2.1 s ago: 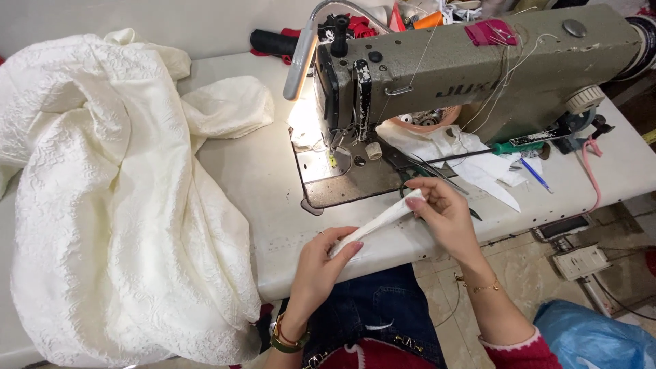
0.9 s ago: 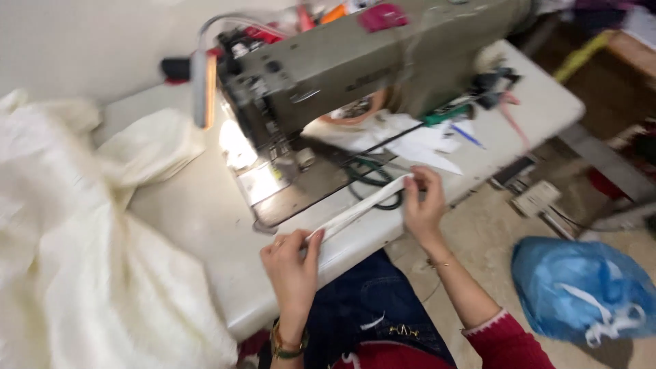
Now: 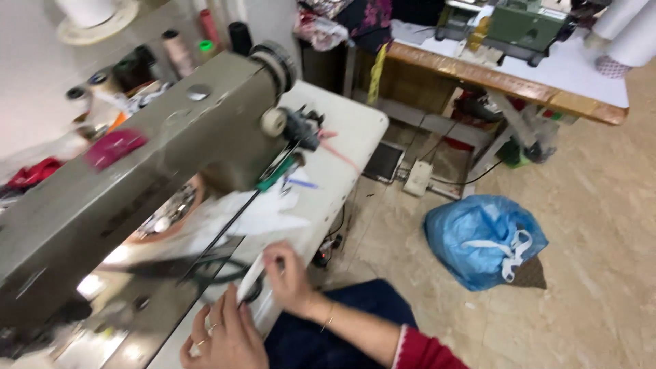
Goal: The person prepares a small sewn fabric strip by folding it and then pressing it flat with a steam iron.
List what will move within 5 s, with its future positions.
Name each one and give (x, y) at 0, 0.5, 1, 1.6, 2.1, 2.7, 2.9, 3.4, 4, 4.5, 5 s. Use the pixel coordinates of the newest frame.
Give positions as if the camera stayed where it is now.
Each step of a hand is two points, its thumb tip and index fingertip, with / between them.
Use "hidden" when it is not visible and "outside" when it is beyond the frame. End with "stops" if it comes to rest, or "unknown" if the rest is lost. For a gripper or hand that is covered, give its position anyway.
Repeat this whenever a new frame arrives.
narrow white sewn fabric strip: (249, 281) (322, 237) (574, 160) outside outside outside outside outside outside outside outside
right hand: (263, 267)/(262, 263) (354, 221)/(353, 218) (637, 131)/(633, 136) outside outside outside outside outside outside outside outside

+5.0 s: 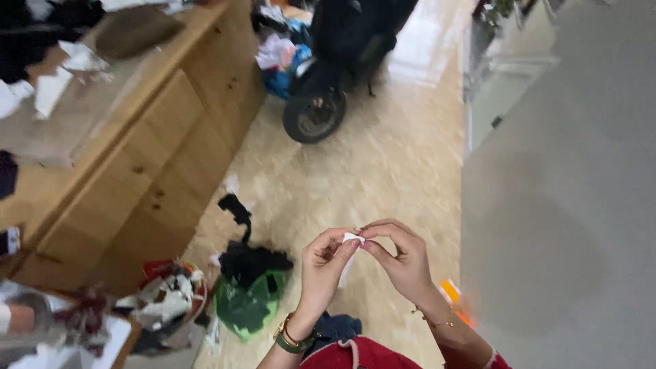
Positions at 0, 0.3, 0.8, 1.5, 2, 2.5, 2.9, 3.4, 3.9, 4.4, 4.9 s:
narrow white sewn fabric strip: (350, 256) (332, 182) (319, 105) (226, 67) (213, 54) (175, 24) (173, 20) (166, 60) (152, 68) (152, 68) (151, 76)
left hand: (357, 243)/(358, 235) (331, 142)/(332, 136) (314, 45)/(312, 44) (229, 3)/outside outside outside outside (138, 11)/(137, 18) (127, 26)/(117, 15) (156, 15)/(133, 8) (161, 18)/(139, 9)
right hand: (363, 242)/(363, 238) (337, 136)/(336, 131) (316, 27)/(315, 36) outside outside outside outside outside outside (146, 5)/(136, 3) outside

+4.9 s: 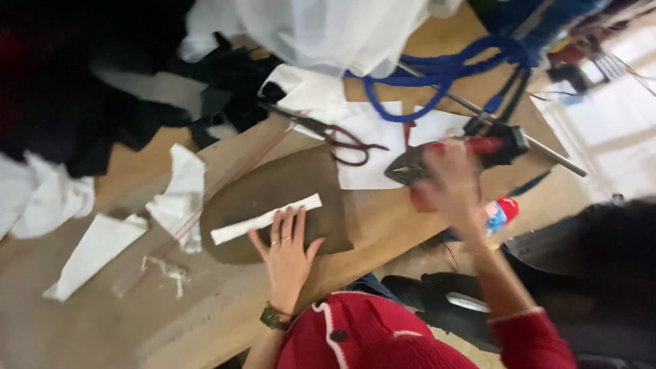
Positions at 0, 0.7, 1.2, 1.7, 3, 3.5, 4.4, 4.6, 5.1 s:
steam iron with red handle: (451, 161) (439, 156) (414, 186) (353, 191) (280, 219) (259, 231) (229, 243) (230, 243) (288, 223)
left hand: (320, 241)/(299, 211) (317, 236)/(298, 210) (315, 238)/(293, 212) (286, 244)/(259, 221) (209, 260)/(200, 240) (179, 282)/(177, 270) (148, 323)/(143, 311) (143, 325)/(139, 314) (183, 331)/(183, 315)
right hand: (437, 177)/(447, 144) (452, 162)/(450, 136) (404, 182)/(394, 152) (345, 203)/(344, 181) (260, 236)/(270, 214) (236, 247)/(247, 223) (199, 265)/(201, 242) (205, 264)/(206, 241) (271, 241)/(275, 211)

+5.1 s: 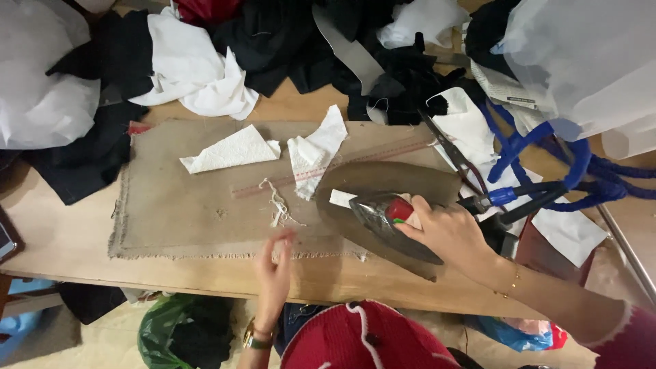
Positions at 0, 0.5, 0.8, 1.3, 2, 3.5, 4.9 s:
narrow white sewn fabric strip: (346, 200) (356, 202) (362, 203) (373, 205) (364, 200) hidden (378, 204)
steam iron with red handle: (415, 220) (376, 208) (386, 216) (440, 242) (421, 232) (371, 195) (515, 296)
left hand: (289, 250)/(293, 238) (303, 308)/(309, 304) (303, 279)/(309, 272) (356, 205)/(353, 188) (353, 197)/(345, 195) (308, 194)/(307, 190) (400, 214)/(407, 201)
right hand: (398, 226)/(422, 205) (344, 208)/(357, 178) (362, 228)/(379, 199) (422, 253)/(434, 232) (399, 239)/(415, 217) (346, 192)/(363, 172) (509, 283)/(524, 273)

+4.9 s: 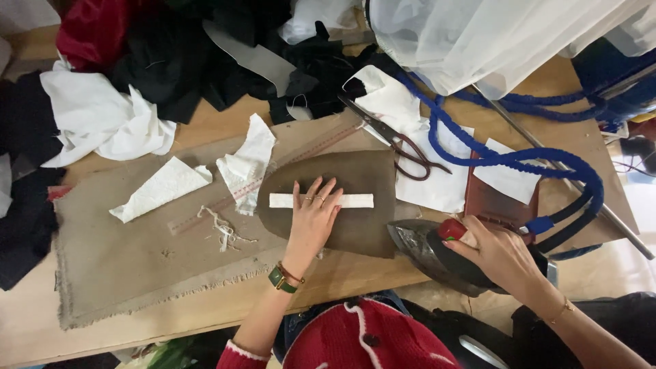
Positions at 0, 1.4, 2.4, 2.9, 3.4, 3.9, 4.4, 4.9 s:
narrow white sewn fabric strip: (321, 201) (314, 213) (314, 213) (314, 213) (314, 213) (329, 213) (319, 217) (299, 224)
steam iron with red handle: (461, 254) (390, 234) (271, 222) (295, 224) (335, 229) (421, 254) (445, 257) (367, 233)
left hand: (337, 206)/(340, 192) (298, 234)/(287, 206) (235, 236)/(230, 221) (222, 245)/(217, 231) (248, 234)/(244, 219) (323, 233)/(323, 210) (317, 240)/(312, 216) (267, 230)/(262, 223)
right hand: (452, 244)/(465, 230) (383, 233)/(403, 218) (271, 214)/(289, 198) (290, 218)/(301, 198) (333, 234)/(344, 211) (411, 255)/(427, 235) (437, 248)/(449, 221) (347, 234)/(367, 217)

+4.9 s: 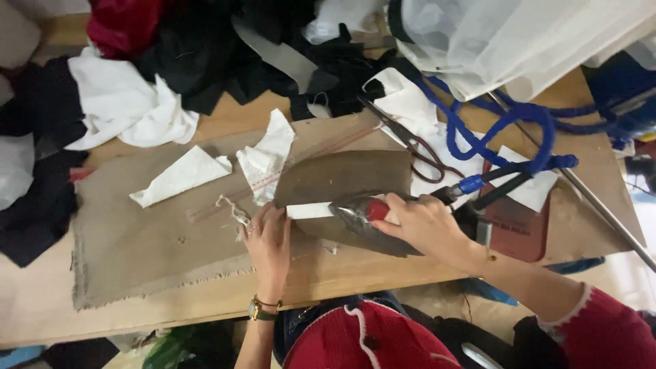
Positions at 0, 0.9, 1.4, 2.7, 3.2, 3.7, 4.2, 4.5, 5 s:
narrow white sewn fabric strip: (320, 210) (320, 210) (320, 210) (359, 227) (411, 225) (403, 244) (388, 244) (387, 258) (392, 231)
steam iron with red handle: (398, 221) (340, 219) (424, 225) (552, 220) (553, 227) stops
left hand: (289, 219)/(285, 211) (252, 244)/(256, 236) (334, 231)/(337, 217) (389, 207)/(385, 204) (402, 226)/(409, 223) (399, 228)/(403, 232) (396, 224)/(399, 225) (403, 231)/(403, 236) (388, 227)/(391, 211)
right hand: (371, 226)/(391, 210) (318, 226)/(331, 196) (410, 227)/(427, 211) (531, 192)/(541, 176) (408, 225)/(397, 209) (397, 234)/(393, 225) (404, 235)/(386, 213) (399, 230)/(386, 222) (393, 226)/(392, 208)

